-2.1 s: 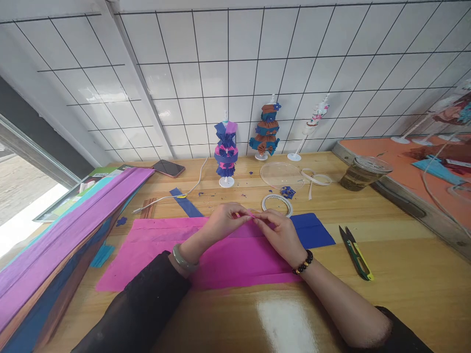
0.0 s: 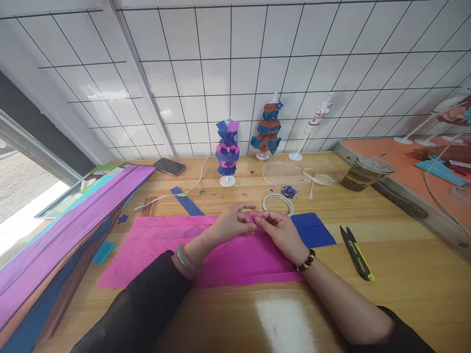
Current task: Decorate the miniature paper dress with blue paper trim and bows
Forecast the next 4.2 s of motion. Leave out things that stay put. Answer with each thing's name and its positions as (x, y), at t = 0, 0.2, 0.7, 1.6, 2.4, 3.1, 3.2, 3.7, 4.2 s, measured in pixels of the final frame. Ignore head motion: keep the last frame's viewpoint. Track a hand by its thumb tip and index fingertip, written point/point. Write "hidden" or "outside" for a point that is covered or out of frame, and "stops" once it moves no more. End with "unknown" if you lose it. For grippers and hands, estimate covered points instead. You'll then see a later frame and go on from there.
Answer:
left hand: (260, 228)/(257, 209) (260, 229)/(257, 208) (262, 233)/(260, 208) (263, 233)/(259, 206) (256, 217)/(249, 195) (260, 225)/(257, 202) (260, 223)/(256, 201) (259, 214)/(256, 217) (260, 218)/(255, 221)

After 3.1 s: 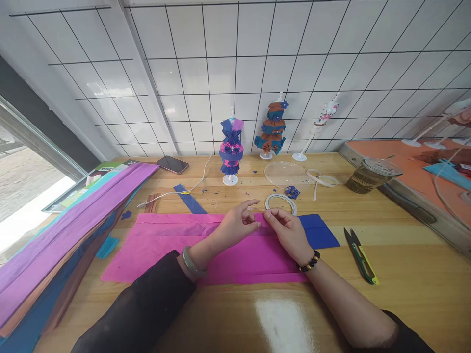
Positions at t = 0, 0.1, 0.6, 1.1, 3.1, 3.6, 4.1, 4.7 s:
black and yellow thread snips: (361, 257) (361, 257) (361, 257) (361, 257) hidden (284, 220) (282, 225) (287, 222)
left hand: (262, 224)/(259, 202) (262, 223)/(259, 201) (261, 214)/(258, 217) (263, 217)/(257, 220) (258, 211)/(256, 215) (261, 215)/(258, 218) (264, 234)/(262, 207) (269, 224)/(262, 232)

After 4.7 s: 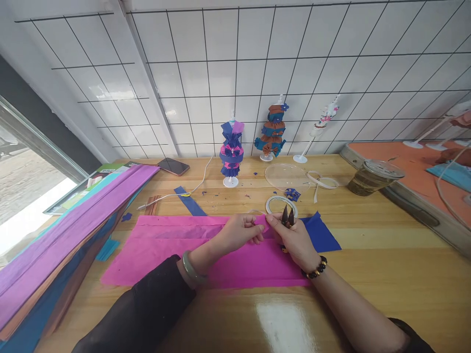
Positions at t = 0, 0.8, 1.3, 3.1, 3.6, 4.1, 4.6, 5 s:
black and yellow thread snips: (287, 226) (286, 226) (287, 225) hidden (287, 225) (291, 225) (284, 221) (277, 222)
left hand: (269, 227)/(262, 235) (266, 224)/(261, 229) (266, 223)/(262, 228) (265, 220)/(261, 218) (268, 227)/(262, 213) (267, 228)/(265, 225) (263, 219)/(259, 221) (260, 214)/(260, 215)

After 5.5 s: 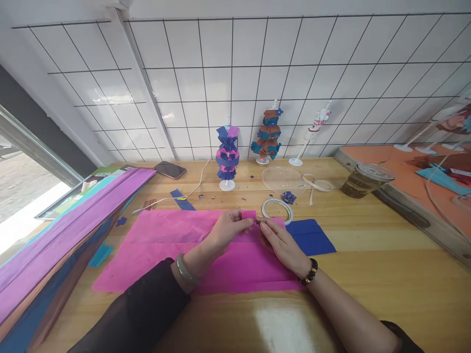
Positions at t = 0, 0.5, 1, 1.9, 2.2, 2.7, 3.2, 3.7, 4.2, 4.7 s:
large pink tissue paper sheet: (206, 251) (207, 253) (204, 253) (199, 252) (195, 250) (193, 246) (194, 247) (199, 251) stops
black and yellow thread snips: (265, 228) (266, 237) stops
right hand: (261, 225)/(252, 225) (263, 223)/(265, 241) (261, 223)/(264, 239) (261, 223)/(254, 234) (262, 228)/(254, 226) unknown

